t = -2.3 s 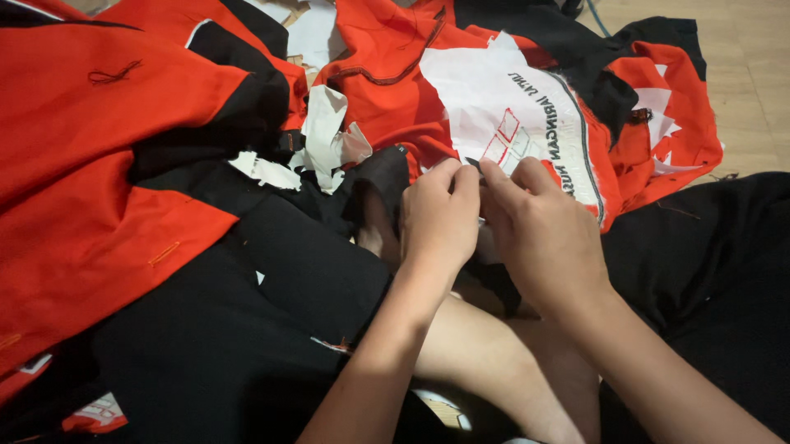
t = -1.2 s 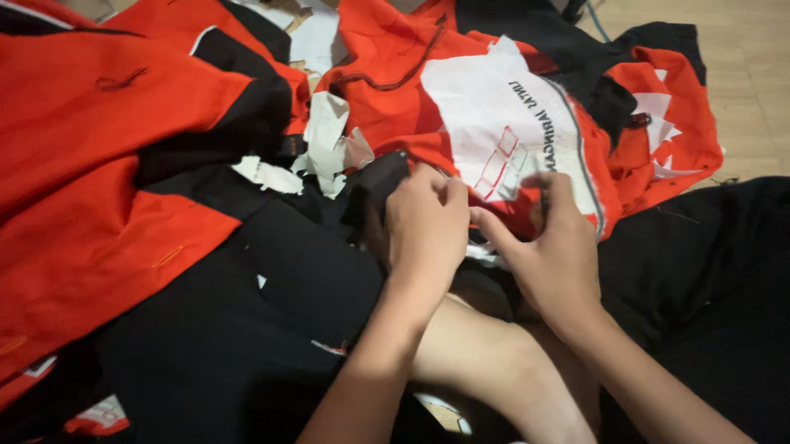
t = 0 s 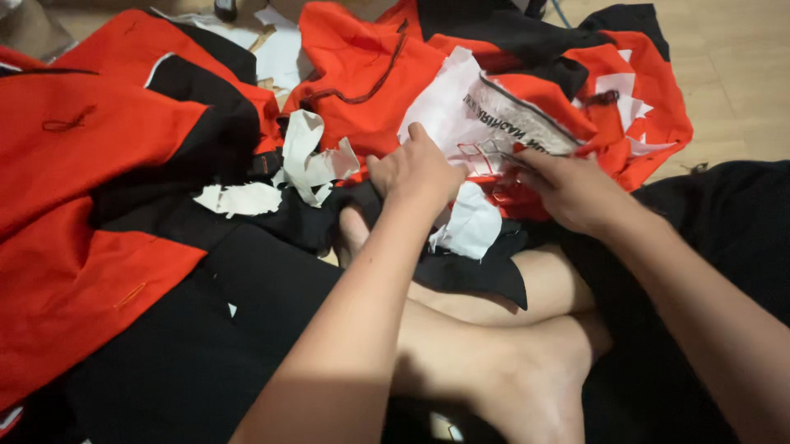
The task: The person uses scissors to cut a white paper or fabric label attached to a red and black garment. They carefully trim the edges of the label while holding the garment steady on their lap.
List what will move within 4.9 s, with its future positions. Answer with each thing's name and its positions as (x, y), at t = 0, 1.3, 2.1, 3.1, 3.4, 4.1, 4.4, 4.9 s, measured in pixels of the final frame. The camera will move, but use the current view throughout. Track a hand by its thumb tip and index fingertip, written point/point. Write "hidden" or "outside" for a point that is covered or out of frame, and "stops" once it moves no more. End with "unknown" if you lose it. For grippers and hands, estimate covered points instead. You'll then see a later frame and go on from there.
black thread snips: (523, 162) (531, 220) (506, 239) (494, 216) (515, 186) (522, 171) (544, 168) (572, 168)
left hand: (467, 162)/(418, 138) (469, 163)/(453, 177) (462, 157)/(468, 175) (461, 165)/(470, 182) (454, 165)/(458, 184) (478, 178)/(465, 207) (478, 172)/(480, 194) (464, 162)/(475, 186)
right hand: (523, 174)/(520, 171) (531, 154)/(497, 184) (496, 191)/(487, 199) (494, 189)/(485, 209) (468, 200)/(478, 178) (493, 181)/(497, 189) (520, 164)/(511, 184) (531, 162)/(541, 183)

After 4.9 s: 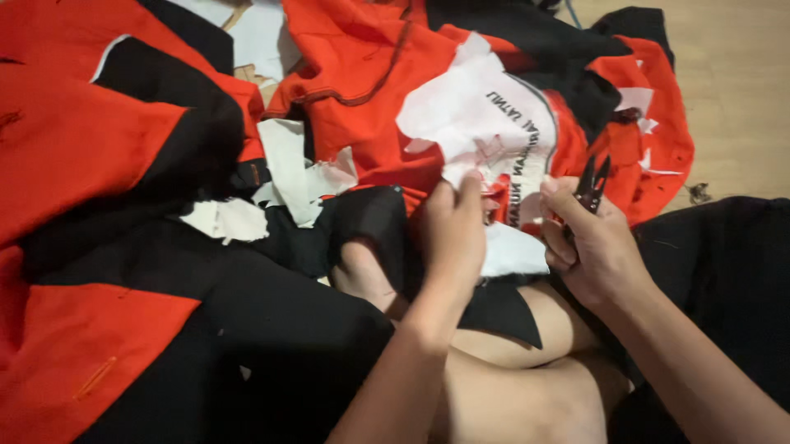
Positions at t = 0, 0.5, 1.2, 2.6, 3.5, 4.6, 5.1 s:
black thread snips: (590, 191) (536, 200) (563, 223) (494, 234) (495, 230) (531, 227) (534, 227)
red and black garment with embroidered lettering: (494, 117) (496, 110) (509, 122) (505, 122) (505, 123) (499, 118) (499, 118)
white embroidery backing sheet: (454, 105) (454, 107) (468, 111) (453, 105) (453, 104) (439, 118) (439, 113)
left hand: (472, 175)/(480, 199) (486, 187)/(486, 217) (481, 186)/(468, 169) (480, 181)/(465, 177) (484, 189)/(475, 177) (479, 215)/(480, 220) (471, 155)/(468, 174)
right hand: (546, 181)/(555, 204) (499, 204)/(502, 196) (533, 197)/(539, 200) (506, 198)/(476, 227) (504, 188)/(473, 218) (502, 225)/(510, 228) (511, 216)/(510, 225)

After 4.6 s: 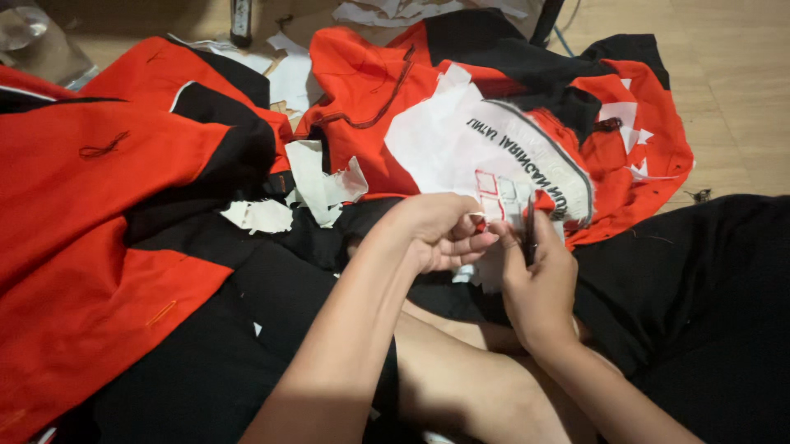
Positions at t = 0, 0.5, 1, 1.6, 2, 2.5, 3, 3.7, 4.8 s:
black thread snips: (530, 231) (534, 232) (525, 239) (559, 232) (556, 216) (604, 185) (534, 192) (535, 203) (574, 171)
red and black garment with embroidered lettering: (494, 133) (494, 134) (497, 137) (494, 142) (498, 138) (507, 135) (501, 135) (502, 133) (512, 135)
left hand: (480, 220)/(482, 225) (472, 167)/(468, 183) (454, 179)/(434, 185) (469, 191)/(475, 178) (510, 191)/(496, 174) (481, 123)/(473, 175) (494, 155)/(477, 137) (473, 172)/(458, 161) (511, 135)/(473, 142)
right hand: (502, 229)/(510, 232) (511, 222)/(511, 231) (499, 242)/(504, 244) (513, 220)/(553, 266) (552, 180)/(535, 173) (557, 162)/(554, 172) (521, 161)/(495, 180) (511, 166)/(505, 186) (521, 176)/(535, 178)

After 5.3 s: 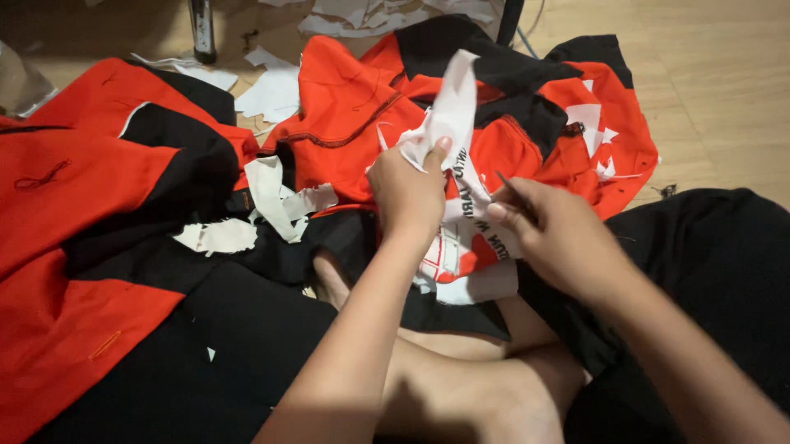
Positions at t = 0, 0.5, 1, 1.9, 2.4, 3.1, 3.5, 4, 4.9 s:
black thread snips: (518, 200) (532, 202) (503, 204) (454, 206) (446, 205) (494, 181) (504, 217) (500, 228) (524, 130)
white embroidery backing sheet: (444, 121) (401, 122) (375, 133) (369, 142) (363, 146) (378, 134) (380, 128) (390, 134) (372, 131)
left hand: (439, 140)/(427, 147) (418, 158)/(426, 177) (416, 143)/(425, 155) (396, 141)/(413, 165) (398, 156)/(410, 175) (432, 156)/(419, 181) (381, 155)/(368, 152) (441, 172)/(435, 191) (427, 149)/(435, 156)
right hand: (492, 211)/(490, 213) (482, 210)/(521, 232) (466, 186)/(453, 172) (449, 166)/(427, 200) (437, 168)/(425, 186) (450, 190)/(464, 182) (460, 236)/(478, 245) (450, 239)/(469, 247) (461, 147)/(479, 121)

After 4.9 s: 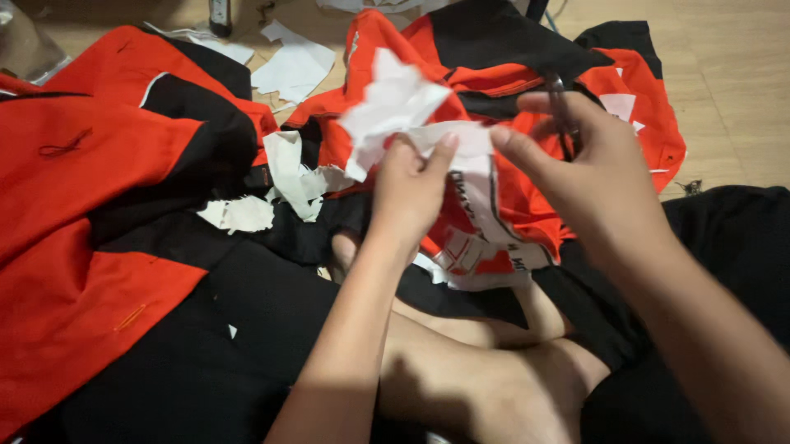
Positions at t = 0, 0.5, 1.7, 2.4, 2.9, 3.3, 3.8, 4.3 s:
black thread snips: (563, 117) (536, 125) hidden hidden hidden hidden (545, 177) (596, 154)
white embroidery backing sheet: (397, 113) (417, 109) (410, 124) (416, 125) (417, 125) (408, 130) (384, 134) (372, 124)
left hand: (454, 134)/(460, 142) (484, 151)/(438, 180) (458, 128)/(439, 181) (481, 139)/(449, 191) (479, 140)/(470, 147) (488, 156)/(483, 146) (408, 135)/(396, 156) (407, 147)/(383, 142)
right hand: (496, 133)/(514, 107) (479, 132)/(494, 122) (526, 146)/(502, 149) (510, 169)/(489, 195) (497, 173)/(506, 206) (501, 178)/(489, 172) (501, 159)/(503, 173) (548, 148)/(540, 153)

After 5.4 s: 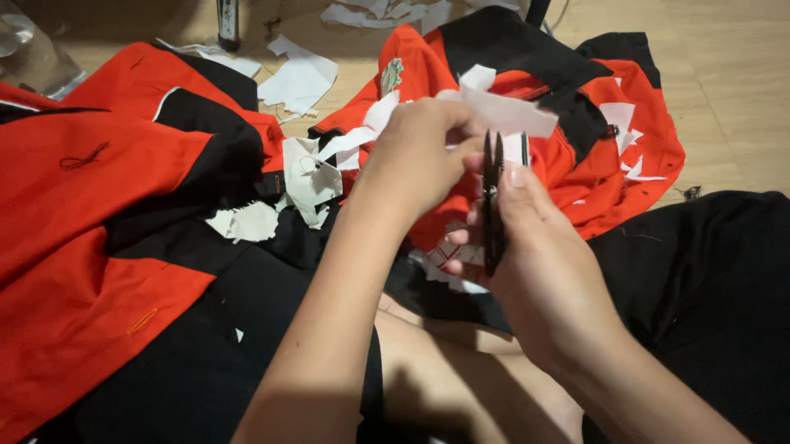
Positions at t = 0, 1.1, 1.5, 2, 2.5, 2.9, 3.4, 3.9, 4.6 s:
black thread snips: (492, 200) (534, 187) (447, 203) (467, 218) (506, 206) (539, 196) (580, 183) (532, 155) (600, 165)
red and black garment with embroidered lettering: (512, 136) (519, 119) (513, 116) (511, 118) (521, 120) (533, 116) (534, 122) (517, 129) (530, 135)
left hand: (465, 158)/(467, 164) (435, 153)/(421, 163) (401, 131)/(406, 142) (397, 115)/(399, 133) (472, 138)/(433, 178) (485, 132)/(464, 158) (456, 165)/(475, 84) (416, 173)/(412, 177) (553, 167)/(538, 212)
right hand: (511, 168)/(464, 164) (502, 193)/(500, 202) (403, 194)/(415, 207) (431, 228)/(423, 197) (675, 169)/(682, 120) (559, 137)/(553, 161) (536, 170)/(547, 188) (502, 150)/(506, 144) (550, 152)/(579, 182)

